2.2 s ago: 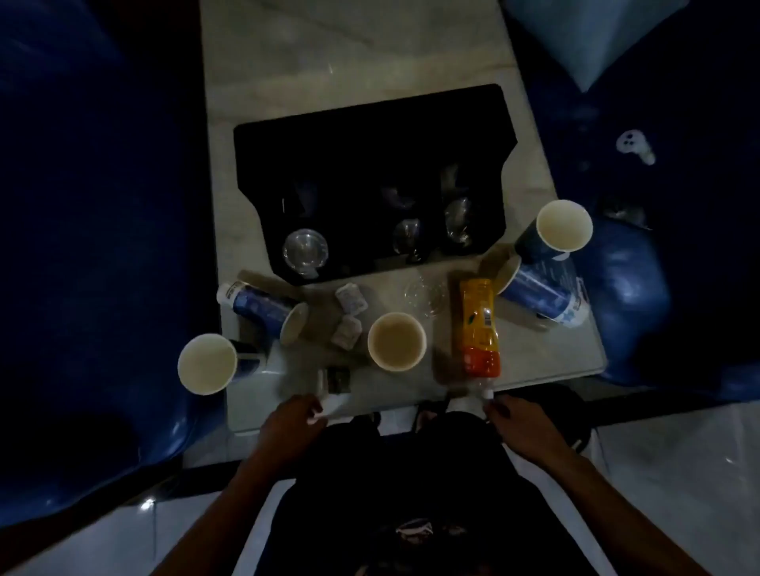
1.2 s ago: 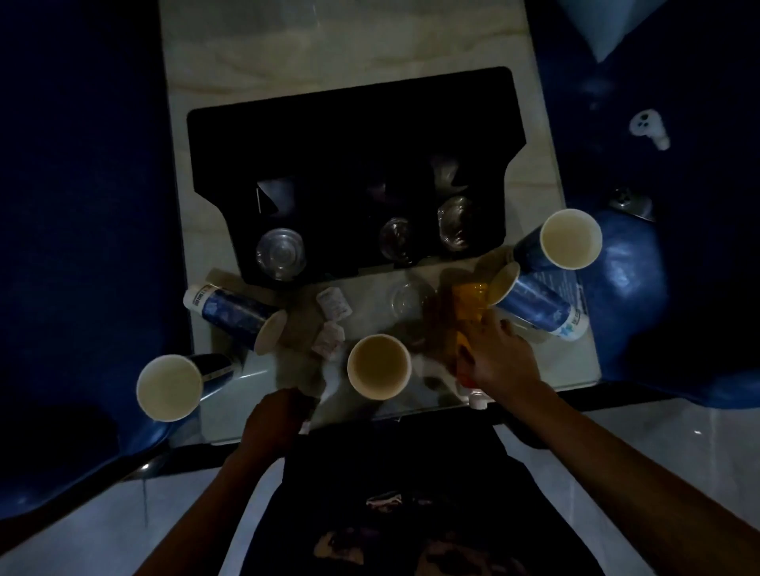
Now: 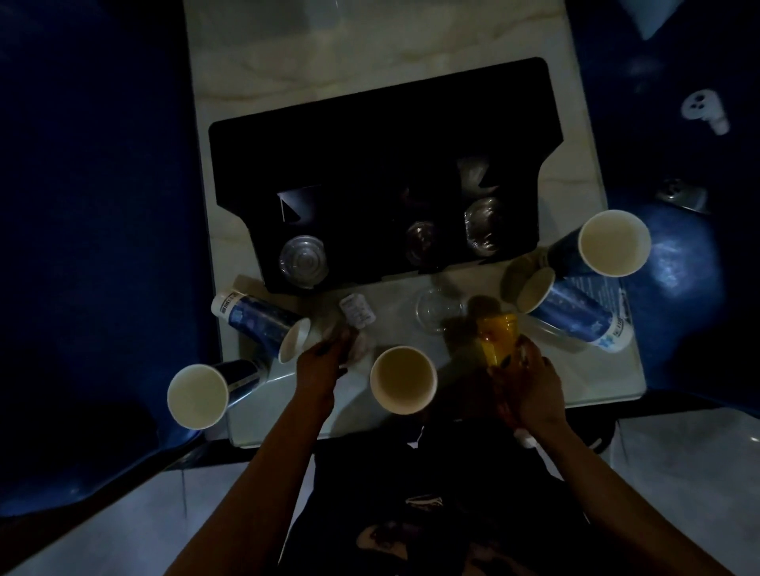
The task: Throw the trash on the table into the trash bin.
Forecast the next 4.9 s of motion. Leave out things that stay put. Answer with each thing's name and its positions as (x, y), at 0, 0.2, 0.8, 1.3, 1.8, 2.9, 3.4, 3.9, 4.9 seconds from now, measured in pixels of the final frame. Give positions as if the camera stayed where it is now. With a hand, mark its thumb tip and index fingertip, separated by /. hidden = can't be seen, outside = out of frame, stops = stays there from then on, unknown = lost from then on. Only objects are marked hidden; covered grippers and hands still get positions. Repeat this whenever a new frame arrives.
orange drink bottle: (503, 360) (508, 362) (510, 369) (530, 382) (506, 403) outside outside outside (562, 464)
bunch of small tea packets: (353, 341) (354, 315) (363, 315) (344, 339) (313, 409) (565, 573) (588, 517) (662, 479) (565, 419)
left hand: (349, 335)/(348, 339) (357, 311)/(349, 313) (373, 314)/(348, 311) (353, 337)/(347, 348) (311, 411)/(318, 400) outside (607, 526)/(630, 544) (683, 489)/(701, 499) (574, 417)/(585, 423)
right hand: (490, 363)/(509, 344) (492, 368)/(512, 351) (486, 378)/(515, 360) (498, 370)/(515, 350) (472, 380)/(501, 370) outside outside outside (584, 453)/(587, 461)

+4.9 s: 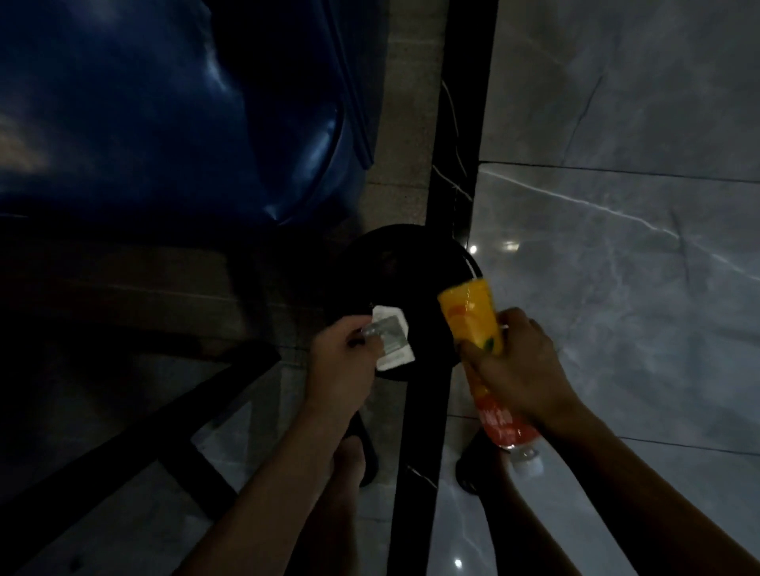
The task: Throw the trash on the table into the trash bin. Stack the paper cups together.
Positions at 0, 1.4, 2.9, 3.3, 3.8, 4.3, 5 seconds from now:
orange drink bottle: (487, 362) (401, 289) (397, 310) (397, 310) (397, 310) (397, 310) hidden
bunch of small tea packets: (388, 337) hidden outside outside hidden hidden hidden
left hand: (375, 334)/(386, 325) (404, 328)/(385, 304) unknown
right hand: (457, 340)/(486, 320) (412, 337)/(423, 300) unknown

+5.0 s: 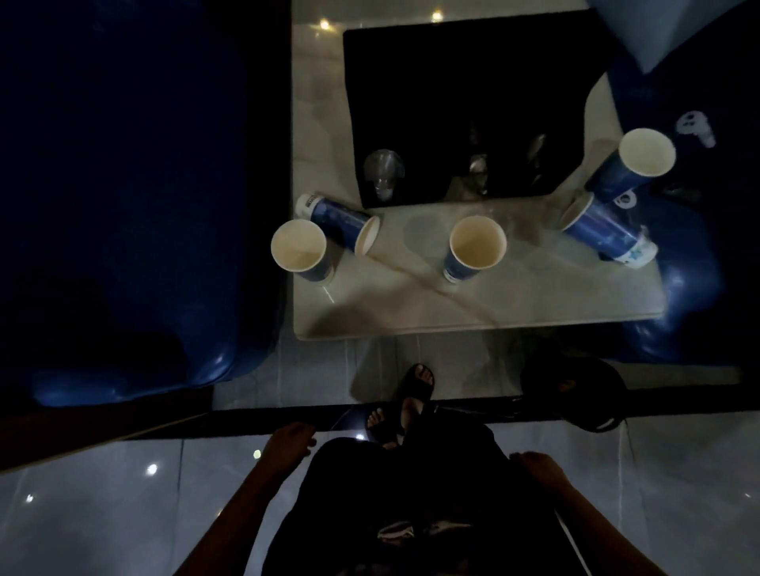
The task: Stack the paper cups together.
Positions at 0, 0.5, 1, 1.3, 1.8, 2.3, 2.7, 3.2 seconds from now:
blue paper cup: (340, 223) (340, 223) (340, 223) (342, 225) (347, 237) (341, 200) (381, 181) (376, 204)

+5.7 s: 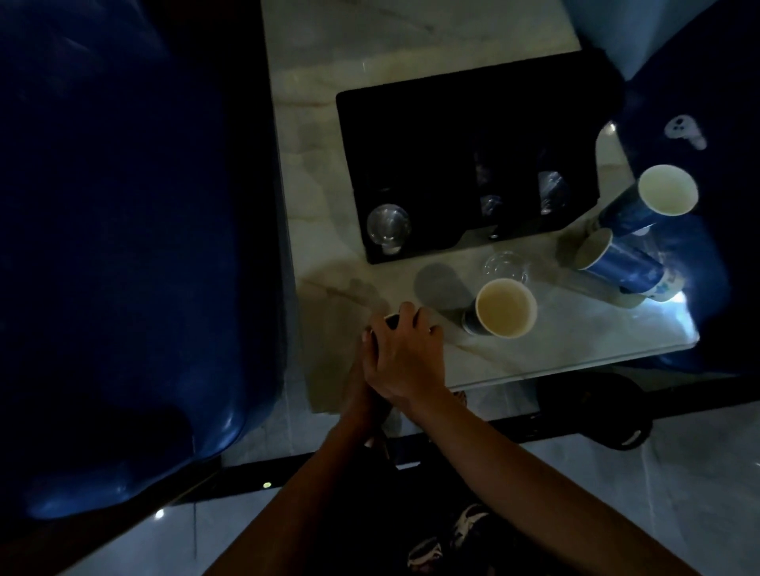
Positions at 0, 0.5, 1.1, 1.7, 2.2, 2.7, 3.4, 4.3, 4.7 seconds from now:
blue paper cup: (393, 329) (395, 323) (396, 343) stops
blue paper cup: (501, 310) (501, 310) (496, 305) (513, 354) (599, 385) (705, 318) (711, 318) (630, 297) (537, 274)
blue paper cup: (626, 265) (626, 265) (626, 265) (626, 265) (626, 265) (620, 267) (607, 269) (549, 329) (480, 359)
right hand: (370, 338)/(381, 326) (371, 334)/(383, 323) (472, 305)/(516, 268) (516, 357)/(555, 314) (629, 358)/(635, 349) (744, 318)/outside (742, 315)/outside (656, 301)/(667, 259) (587, 266)/(594, 220)

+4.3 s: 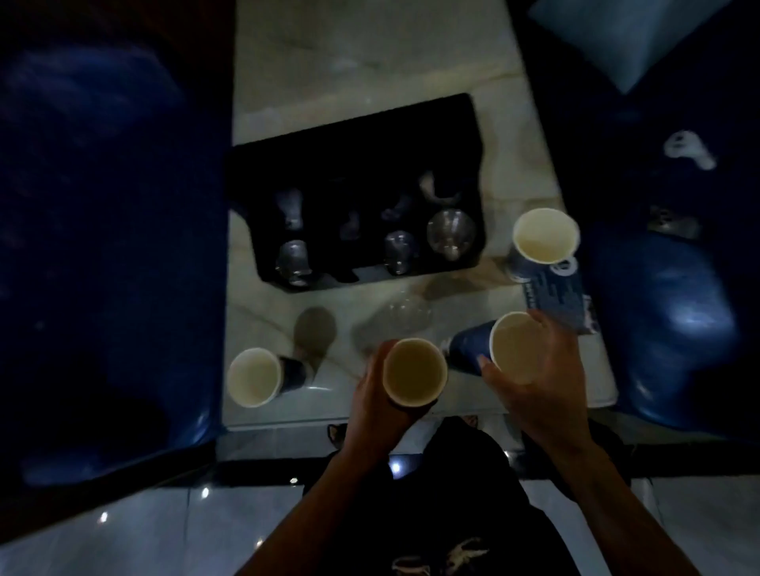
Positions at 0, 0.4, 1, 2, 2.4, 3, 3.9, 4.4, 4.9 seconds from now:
blue paper cup: (274, 375) (274, 375) (274, 375) (218, 398) (162, 374) hidden hidden hidden hidden
blue paper cup: (499, 348) (350, 324) (222, 366) (219, 386) (146, 377) (181, 378) (290, 369) (294, 366) (308, 357)
blue paper cup: (414, 373) (355, 395) (327, 444) (269, 370) (270, 371) (278, 372) (301, 388) (312, 380) (311, 367)
left hand: (433, 402)/(393, 343) (363, 424)/(326, 371) (286, 463)/(282, 402) (225, 407)/(183, 372) (160, 395)/(96, 363) (185, 421)/(127, 352) (284, 400)/(267, 337) (292, 392)/(269, 334) (330, 389)/(287, 338)
right hand: (471, 361)/(512, 315) (326, 328)/(368, 280) (155, 400)/(200, 312) (222, 383)/(236, 347) (216, 388)/(251, 337) (226, 411)/(250, 350) (258, 397)/(286, 341) (267, 403)/(299, 343) (480, 279)/(496, 247)

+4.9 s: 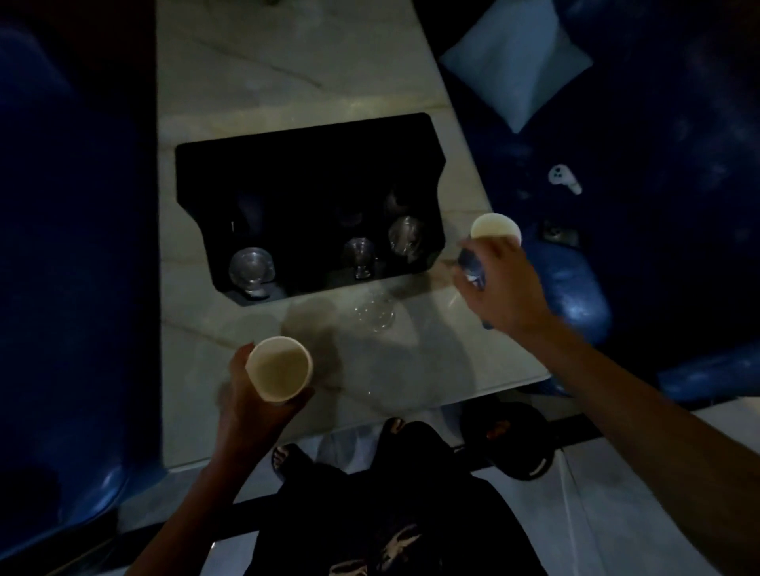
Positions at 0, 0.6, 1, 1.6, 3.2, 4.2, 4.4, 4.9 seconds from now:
blue paper cup: (283, 379) (299, 370) (293, 373) (266, 398) (222, 369) (162, 335) (140, 368) (154, 383)
blue paper cup: (489, 245) (485, 242) (475, 281) (337, 342) (258, 332) (319, 314) (288, 411) (237, 473)
left hand: (313, 396)/(259, 348) (329, 379)/(266, 347) (327, 384)/(271, 344) (301, 417)/(258, 372) (253, 366)/(235, 348) (129, 397)/(135, 355) (187, 387)/(168, 357) (175, 389)/(191, 358)
right hand: (455, 271)/(465, 243) (488, 236)/(516, 211) (525, 271)/(524, 246) (337, 318)/(334, 285) (178, 359)/(211, 331) (226, 297)/(204, 306) (226, 359)/(185, 362) (177, 386)/(177, 364)

